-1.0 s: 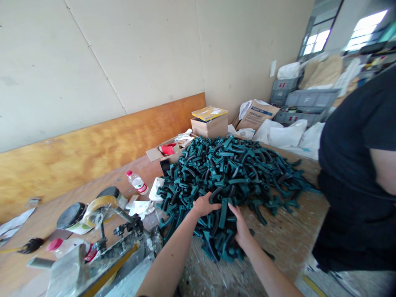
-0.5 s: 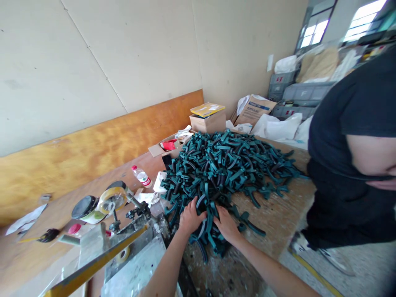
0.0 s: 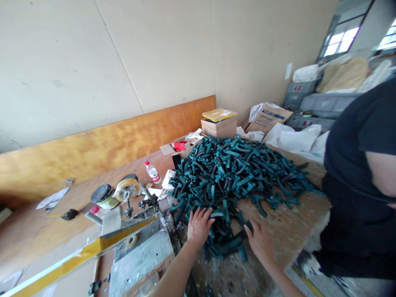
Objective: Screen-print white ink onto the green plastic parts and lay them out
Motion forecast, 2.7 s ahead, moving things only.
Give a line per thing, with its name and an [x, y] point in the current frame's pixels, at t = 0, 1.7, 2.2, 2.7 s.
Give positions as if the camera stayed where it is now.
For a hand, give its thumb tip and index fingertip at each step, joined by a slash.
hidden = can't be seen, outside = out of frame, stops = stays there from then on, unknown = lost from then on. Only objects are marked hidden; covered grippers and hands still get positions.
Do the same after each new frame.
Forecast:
screen-printing frame with green mesh: [93, 252] [103, 239] outside outside
small squeegee: hidden hidden [136, 262] [148, 279]
left hand: [211, 218]/[210, 207] outside outside outside
right hand: [244, 225]/[246, 219] outside [134, 269]/[130, 250] [143, 285]/[142, 288]

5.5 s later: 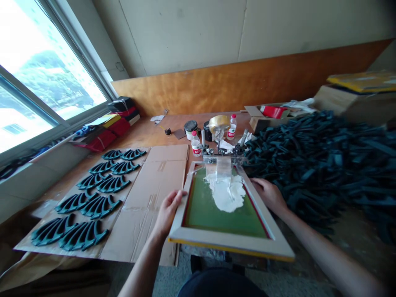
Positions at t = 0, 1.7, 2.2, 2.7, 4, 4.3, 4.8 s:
screen-printing frame with green mesh: [224, 205] [232, 146] stops
green plastic part: hidden [227, 205] [166, 212] [165, 216] stops
green plastic part: hidden hidden hidden [249, 200] [360, 190] [302, 196] [226, 204]
left hand: [181, 191]/[186, 190] [179, 160]/[188, 162] [173, 204]/[177, 215] [172, 184]/[173, 190] [281, 213]/[275, 201] [270, 206]/[270, 198] [171, 173]/[170, 166]
right hand: [249, 180]/[244, 174] [234, 203]/[238, 204] [271, 199]/[260, 193] [244, 198]/[242, 194] [336, 180]/[344, 182] [289, 190]/[292, 189] [231, 207]/[223, 204]

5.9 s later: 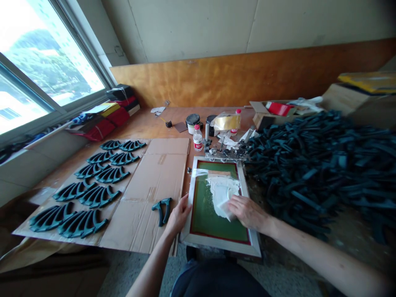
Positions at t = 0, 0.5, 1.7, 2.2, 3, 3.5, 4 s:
screen-printing frame with green mesh: [219, 205] [220, 204] [241, 141] [241, 141] [220, 203] [220, 202] [223, 205]
small squeegee: [228, 210] [232, 203] hidden hidden [225, 179] [225, 199] [227, 169]
right hand: [234, 205]/[231, 211] [230, 203]/[224, 202] [263, 187]/[262, 188] [241, 201]/[231, 193] [227, 183]/[224, 177] [233, 204]/[230, 207] [228, 170]/[226, 156]

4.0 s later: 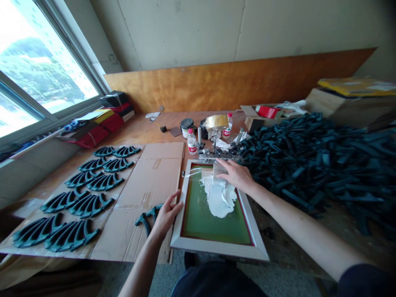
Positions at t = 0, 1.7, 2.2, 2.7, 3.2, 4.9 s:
screen-printing frame with green mesh: [216, 206] [226, 143] [216, 205] [213, 204] [214, 204] [238, 143]
small squeegee: [219, 171] hidden [220, 173] [223, 215] [219, 198] hidden
green plastic part: hidden [220, 204] hidden hidden hidden [131, 233]
left hand: [182, 201]/[181, 193] [167, 161]/[173, 162] [181, 204]/[180, 195] [184, 207]/[182, 199] [184, 206]/[181, 199] [140, 228]/[136, 235]
right hand: [220, 172]/[218, 158] [228, 204]/[218, 202] [239, 178]/[237, 169] [230, 210]/[228, 215] [223, 202]/[219, 199] [246, 200]/[240, 193]

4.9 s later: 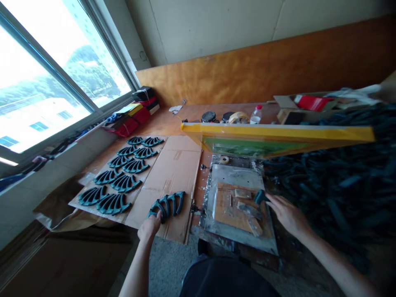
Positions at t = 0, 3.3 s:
screen-printing frame with green mesh: [266, 139] [231, 203]
green plastic part: [155, 212] [164, 139]
left hand: [161, 210]/[158, 215] [202, 195]/[199, 187]
right hand: [270, 203]/[264, 195] [240, 185]/[238, 181]

